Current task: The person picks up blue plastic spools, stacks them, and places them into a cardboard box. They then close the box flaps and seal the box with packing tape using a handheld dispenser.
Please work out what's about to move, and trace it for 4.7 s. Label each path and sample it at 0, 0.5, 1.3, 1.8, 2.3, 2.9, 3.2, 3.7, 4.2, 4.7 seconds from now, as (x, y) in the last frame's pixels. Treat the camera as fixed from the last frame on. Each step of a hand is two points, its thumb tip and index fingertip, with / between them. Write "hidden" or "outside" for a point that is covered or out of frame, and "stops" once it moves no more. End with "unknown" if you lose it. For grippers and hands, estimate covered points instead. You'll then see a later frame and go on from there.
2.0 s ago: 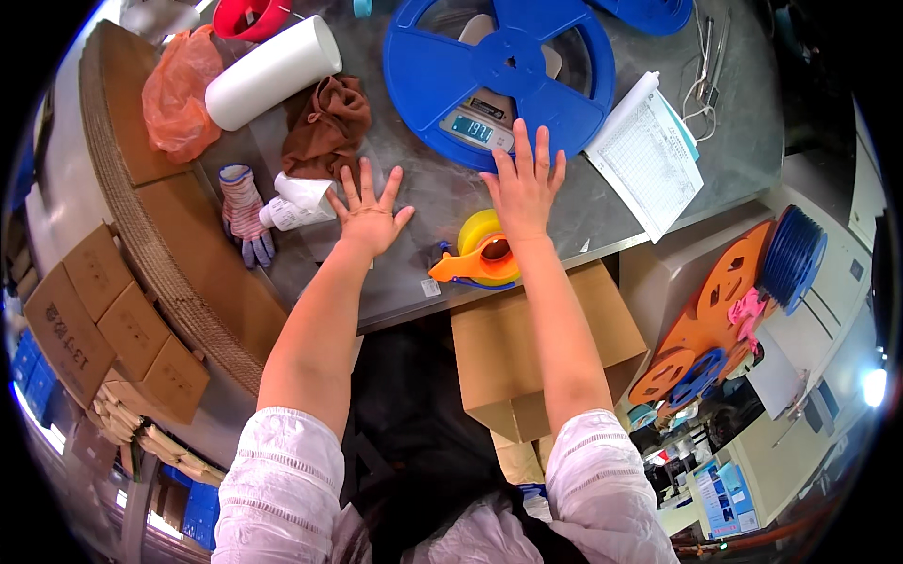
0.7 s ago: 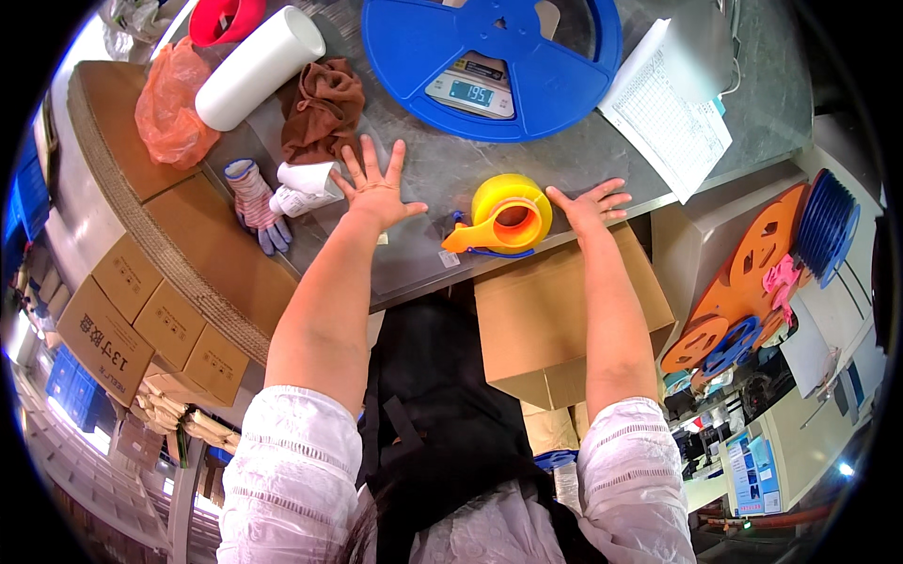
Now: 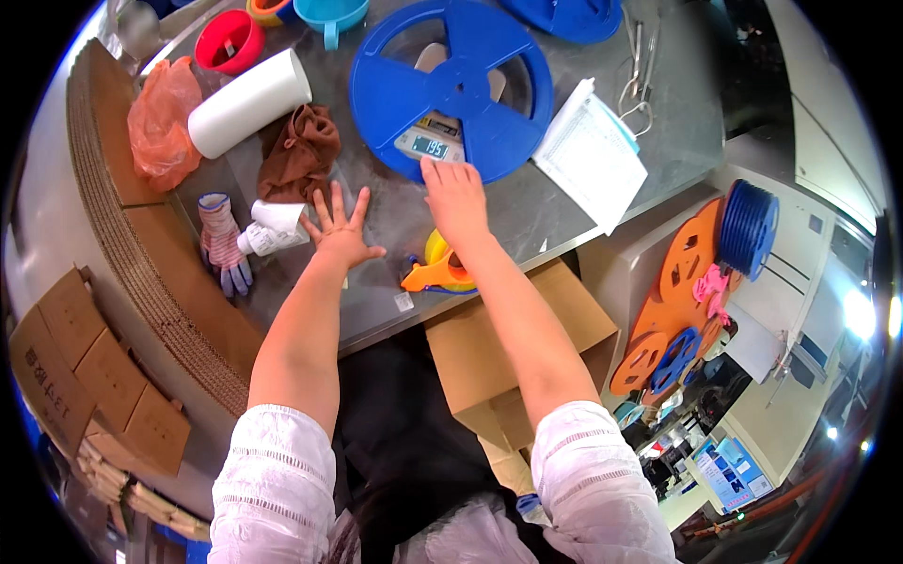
blue plastic spool: (454, 87) (690, 322) (477, 534) (544, 514) (601, 505) (660, 470) (672, 453) (680, 441) (691, 449) (694, 459)
left hand: (379, 255)/(364, 192) (347, 210)/(344, 173) (464, 480)/(470, 465) (524, 469)/(527, 455) (497, 489)/(496, 477) (532, 504)/(529, 496) (545, 505)/(542, 497) (552, 499)/(550, 493) (555, 494)/(553, 488) (611, 457)/(614, 451)
right hand: (431, 197)/(429, 165) (556, 390)/(581, 380) (462, 525)/(457, 519) (530, 507)/(536, 498) (591, 495)/(585, 492) (657, 465)/(651, 463) (669, 455)/(665, 450) (669, 448)/(670, 446) (679, 457)/(680, 455) (684, 471)/(684, 468)

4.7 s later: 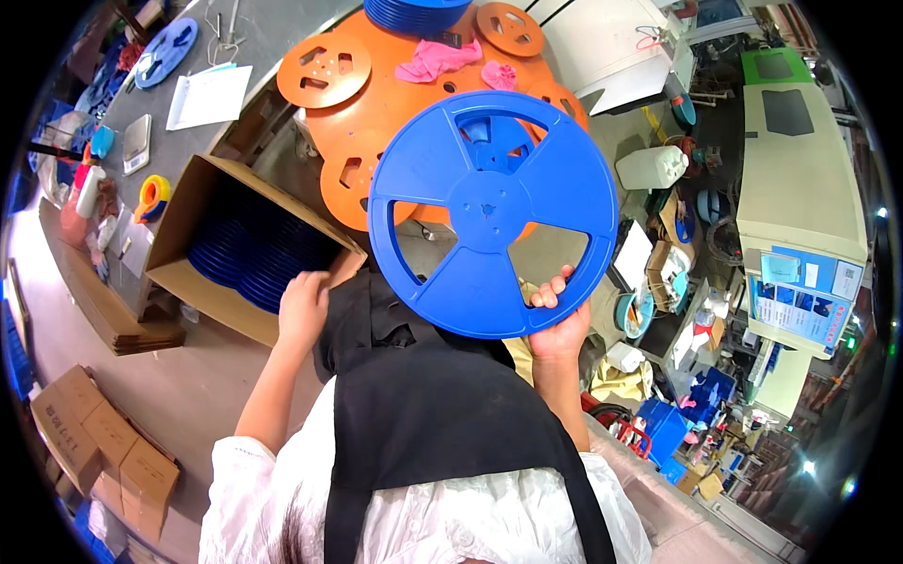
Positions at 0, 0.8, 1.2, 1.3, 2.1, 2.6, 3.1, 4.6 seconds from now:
blue plastic spool: (490, 211) (502, 217) (393, 188) (367, 198) (364, 245) (339, 211) (322, 216) (322, 227)
blue plastic spool: (497, 142) (497, 142) (497, 142) (497, 142) (485, 159) (523, 159) (492, 192) (490, 196)
left hand: (324, 292)/(325, 281) (350, 261)/(349, 241) (387, 235)/(348, 202) (364, 231)/(328, 207) (373, 257)/(324, 260) (350, 244)/(290, 213) (334, 257)/(270, 225) (347, 270)/(274, 241)
right hand: (584, 280)/(567, 268) (593, 288)/(574, 275) (453, 237)/(424, 227) (406, 255)/(389, 232) (454, 220)/(458, 189) (597, 187)/(579, 182) (595, 219)/(572, 211) (598, 190)/(568, 188)

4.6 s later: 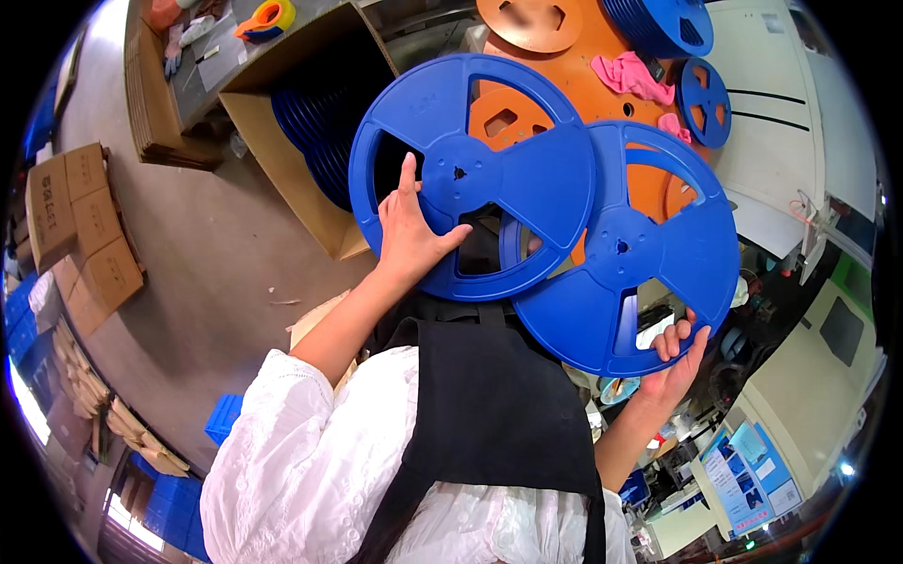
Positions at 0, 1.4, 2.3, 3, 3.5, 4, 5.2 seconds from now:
blue plastic spool: (467, 175) (454, 173) (458, 174) (374, 148) (452, 195) (520, 309) (559, 367)
blue plastic spool: (619, 248) (621, 239) (619, 241) (608, 273) (574, 344) (538, 462) hidden
left hand: (461, 231)/(406, 155) (448, 224)/(398, 170) (461, 228)/(448, 179) (369, 168)/(406, 164) (430, 211)/(474, 219) (504, 312)/(521, 322) (540, 373)/(552, 377)
right hand: (710, 328)/(692, 308) (715, 327)/(696, 306) (704, 315)/(686, 294) (670, 372)/(659, 352) (596, 416)/(589, 401) (527, 494)/(520, 486) (484, 442)/(502, 457)

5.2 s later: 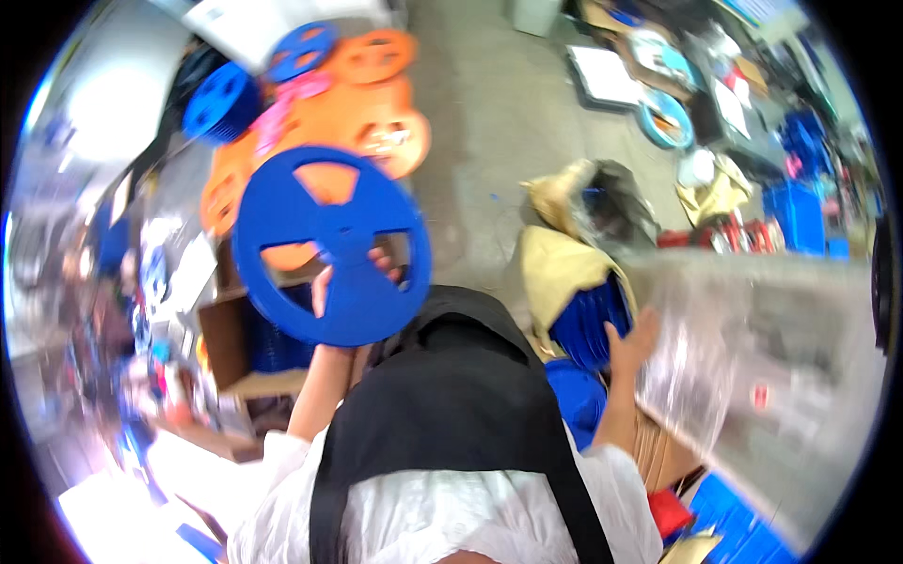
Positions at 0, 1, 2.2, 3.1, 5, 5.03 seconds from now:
blue plastic spool: (334, 244) (249, 261) (255, 233) (275, 221) (267, 212) (267, 212)
left hand: (333, 265)/(367, 247) (248, 281)/(265, 257) (246, 363)/(251, 359) (251, 326)/(251, 323) stops
right hand: (609, 324)/(645, 307) (327, 294)/(309, 240) (283, 187)/(277, 195) (313, 173)/(304, 183) (299, 161)/(288, 172) (299, 161)/(287, 172)

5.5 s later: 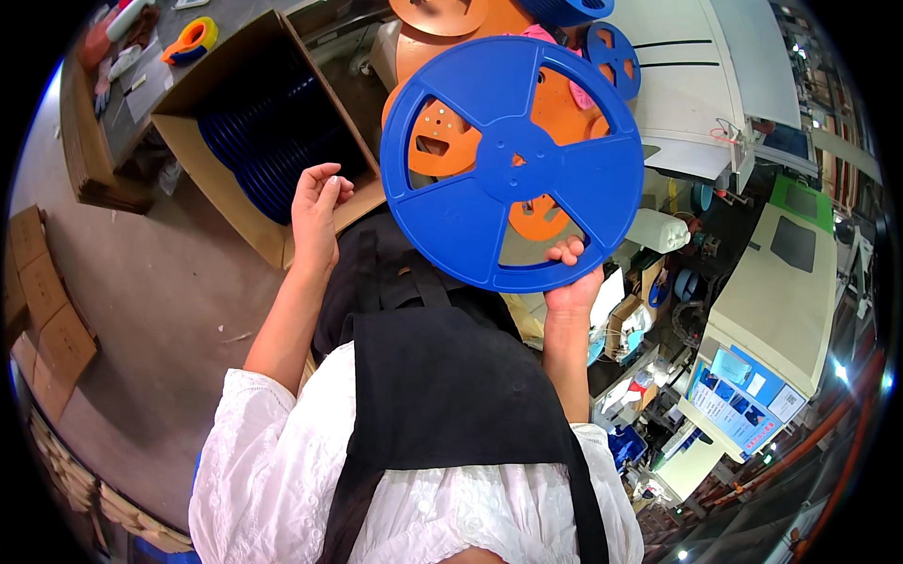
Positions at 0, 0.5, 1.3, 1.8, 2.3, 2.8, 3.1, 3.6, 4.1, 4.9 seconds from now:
blue plastic spool: (514, 162) (518, 163) (516, 162) (505, 146) (492, 189) (484, 188) (485, 208) (494, 390) (404, 521) (344, 533)
left hand: (336, 175)/(338, 167) (422, 230)/(380, 171) (438, 242)/(393, 181) (533, 219)/(504, 148) (449, 182)/(460, 186) (426, 164)/(434, 162) (444, 188)/(450, 184) (447, 330)/(454, 316) (427, 364)/(426, 356) (420, 380)/(419, 372)
right hand: (593, 241)/(589, 233) (593, 242)/(587, 238) (594, 244)/(587, 238) (521, 219)/(523, 193) (555, 237)/(528, 236) (566, 215)/(545, 229) (520, 245)/(517, 234) (469, 420)/(482, 412) (401, 539)/(399, 536) (348, 538)/(344, 539)

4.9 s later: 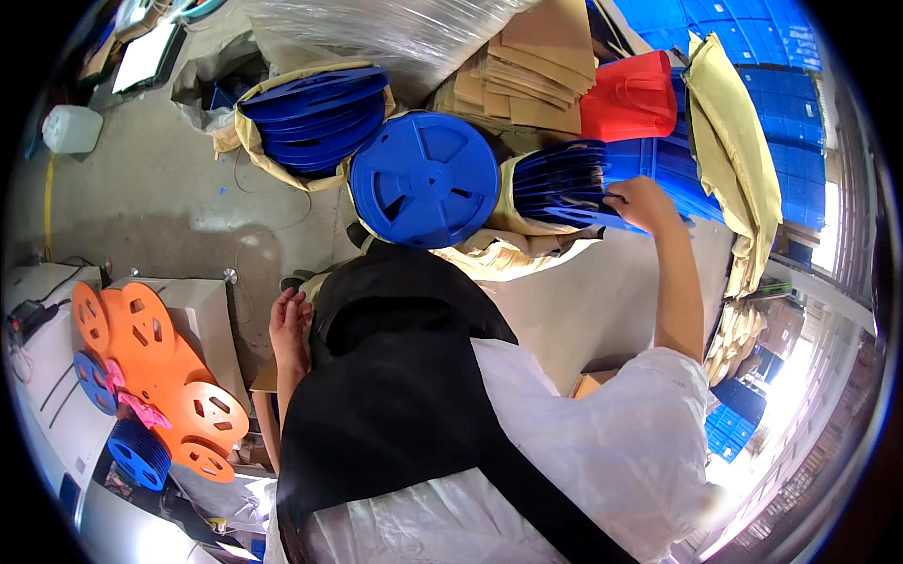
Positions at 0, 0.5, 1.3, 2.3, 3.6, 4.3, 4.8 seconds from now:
blue plastic spool: (96, 381) (96, 381) (96, 381) (96, 381) (141, 444) (154, 450) (166, 448)
left hand: (291, 300)/(292, 289) (297, 307)/(297, 296) (295, 357)/(290, 352) (312, 411)/(312, 407) (270, 416)/(271, 410) (274, 424)/(272, 417) (227, 499)/(231, 514)
right hand: (609, 198)/(615, 198) (575, 214)/(584, 214) (469, 77)/(479, 62) (139, 384)/(136, 374) (97, 434)/(103, 439) (107, 453)/(117, 458) (116, 452)/(127, 460)

